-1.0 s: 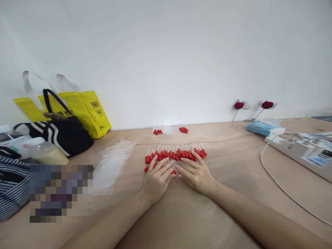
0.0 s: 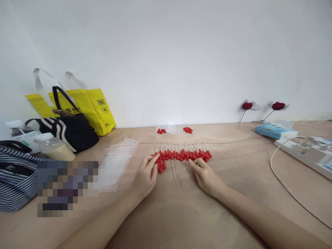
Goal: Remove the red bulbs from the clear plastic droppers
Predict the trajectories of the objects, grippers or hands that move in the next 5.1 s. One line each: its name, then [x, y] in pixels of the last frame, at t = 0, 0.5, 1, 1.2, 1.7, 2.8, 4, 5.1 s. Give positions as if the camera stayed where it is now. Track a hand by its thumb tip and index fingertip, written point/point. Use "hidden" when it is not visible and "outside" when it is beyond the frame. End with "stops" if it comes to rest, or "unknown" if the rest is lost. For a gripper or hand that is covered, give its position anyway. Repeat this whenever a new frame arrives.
red rubber bulb: [155, 156] [152, 166] [150, 167] [150, 167] hidden hidden hidden hidden
clear dropper tube: [186, 161] [181, 165] [177, 171] hidden hidden hidden hidden hidden
red rubber bulb: hidden [150, 158] [150, 158] [150, 158] [151, 157] [179, 172] [176, 174] [146, 167]
clear dropper tube: hidden [149, 151] [149, 151] [149, 151] [152, 150] [185, 172] [186, 170] [181, 171]
left hand: [156, 165]/[160, 156] [153, 168]/[151, 167] [152, 169]/[150, 168] [150, 160]/[146, 160] [152, 158]/[149, 159] [178, 173]/[181, 166] [172, 175]/[174, 175] [147, 161]/[144, 167]
right hand: [196, 170]/[186, 161] [189, 169]/[182, 168] [179, 173]/[178, 172] [179, 173]/[178, 171] [189, 169]/[188, 169] [190, 172]/[184, 169] [192, 171]/[187, 169] [186, 173]/[184, 177]

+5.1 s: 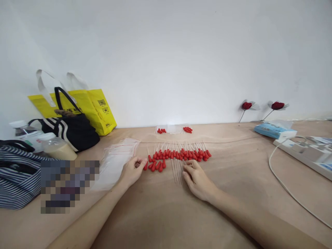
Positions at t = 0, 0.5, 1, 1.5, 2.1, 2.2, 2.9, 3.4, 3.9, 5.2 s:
red rubber bulb: [150, 158] [150, 158] [145, 156] [177, 174] [178, 174] [179, 174] [179, 176] [178, 176] [165, 165] [143, 160]
clear dropper tube: [148, 151] [150, 149] [144, 145] [182, 174] [183, 174] [183, 174] [183, 176] [183, 176] [187, 162] [184, 172]
left hand: [147, 160]/[144, 166] [154, 156]/[150, 161] [146, 150]/[147, 154] [174, 176]/[175, 177] [177, 175]/[182, 168] [177, 175]/[182, 169] [174, 177]/[180, 177] [174, 177]/[180, 177] [161, 167]/[165, 164] [148, 159]/[145, 161]
right hand: [185, 172]/[184, 175] [186, 171]/[181, 166] [188, 171]/[184, 169] [190, 177]/[181, 171] [188, 175]/[180, 169] [187, 176]/[180, 170] [190, 176]/[182, 174] [190, 177]/[182, 173] [194, 170]/[188, 160] [188, 172]/[183, 172]

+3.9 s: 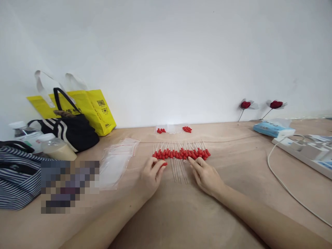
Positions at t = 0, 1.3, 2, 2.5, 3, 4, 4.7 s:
red rubber bulb: [164, 165] [142, 160] hidden hidden hidden hidden hidden
clear dropper tube: [186, 161] [183, 171] hidden hidden hidden hidden hidden
red rubber bulb: hidden [154, 158] [154, 153] [171, 168] [178, 172] [180, 177] [179, 177]
clear dropper tube: hidden [153, 150] [157, 147] [179, 166] [185, 172] [184, 177] [183, 177]
left hand: [161, 167]/[164, 163] [148, 159]/[145, 161] [153, 152]/[150, 156] [166, 171]/[167, 170] [174, 174]/[176, 173] [177, 177]/[178, 179] [174, 177]/[177, 179]
right hand: [193, 169]/[188, 160] [188, 171]/[183, 171] [193, 170]/[188, 168] [189, 173]/[181, 162] [188, 172]/[182, 168] [186, 178]/[182, 175] [186, 177]/[182, 175]

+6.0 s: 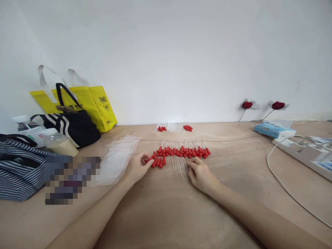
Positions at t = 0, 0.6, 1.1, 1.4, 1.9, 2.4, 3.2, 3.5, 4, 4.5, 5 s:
red rubber bulb: [155, 154] [154, 153] [148, 148] [162, 154] [177, 170] [178, 172] [179, 175] [178, 175] [175, 174] [148, 152] [148, 159]
clear dropper tube: [154, 147] [155, 146] [150, 139] [170, 150] [182, 169] [183, 172] [183, 175] [182, 175] [182, 173] [190, 160] [190, 166]
left hand: [153, 160]/[150, 160] [155, 152]/[151, 156] [149, 146]/[149, 152] [160, 158]/[160, 161] [174, 172]/[174, 172] [177, 173]/[181, 168] [176, 175]/[176, 175] [175, 174]/[176, 175] [169, 172]/[173, 174] [147, 154]/[150, 150] [155, 157]/[151, 157]
right hand: [192, 168]/[187, 171] [194, 165]/[189, 165] [193, 165]/[189, 165] [192, 165]/[188, 155] [186, 170]/[180, 168] [185, 172]/[179, 169] [187, 175]/[181, 173] [187, 175]/[181, 173] [189, 173]/[184, 170] [199, 167]/[191, 159] [197, 168]/[191, 169]

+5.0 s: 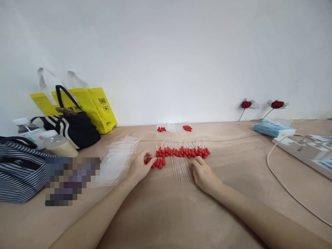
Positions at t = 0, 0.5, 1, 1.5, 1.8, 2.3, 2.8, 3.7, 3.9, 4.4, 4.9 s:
red rubber bulb: [157, 154] [158, 152] [166, 160] [177, 172] [178, 170] [178, 172] [179, 174] [158, 156] [153, 155] [149, 154] [151, 160]
clear dropper tube: [157, 147] [159, 144] [169, 155] [183, 169] [184, 169] [183, 172] [184, 174] [192, 160] [192, 161] [189, 167] hidden
left hand: [154, 157]/[151, 158] [159, 147]/[155, 152] unknown
right hand: [196, 168]/[191, 169] [193, 168]/[187, 166] [193, 166]/[190, 165] [188, 172]/[180, 166] [188, 171]/[181, 168] [185, 173]/[180, 169] [186, 174]/[182, 173] [200, 166]/[192, 163] [199, 166]/[193, 169] [193, 170]/[188, 171] [191, 170]/[187, 168]

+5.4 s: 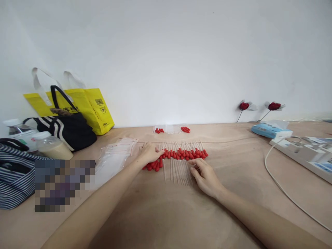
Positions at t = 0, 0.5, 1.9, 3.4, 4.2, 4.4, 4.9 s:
red rubber bulb: [161, 154] [169, 167] [175, 177] [149, 156] [146, 163] stops
clear dropper tube: [161, 146] [179, 163] [180, 177] [189, 164] [188, 172] hidden hidden
left hand: [164, 151]/[158, 156] [166, 168]/[165, 169] [173, 176]/[174, 178] [148, 160]/[152, 153] [147, 156]/[146, 157] [151, 152]/[148, 158] unknown
right hand: [194, 168]/[189, 165] [189, 169]/[184, 158] [184, 176]/[181, 177] [196, 169]/[191, 171] [193, 172]/[186, 169] [193, 171]/[186, 169] [194, 169]/[189, 168]

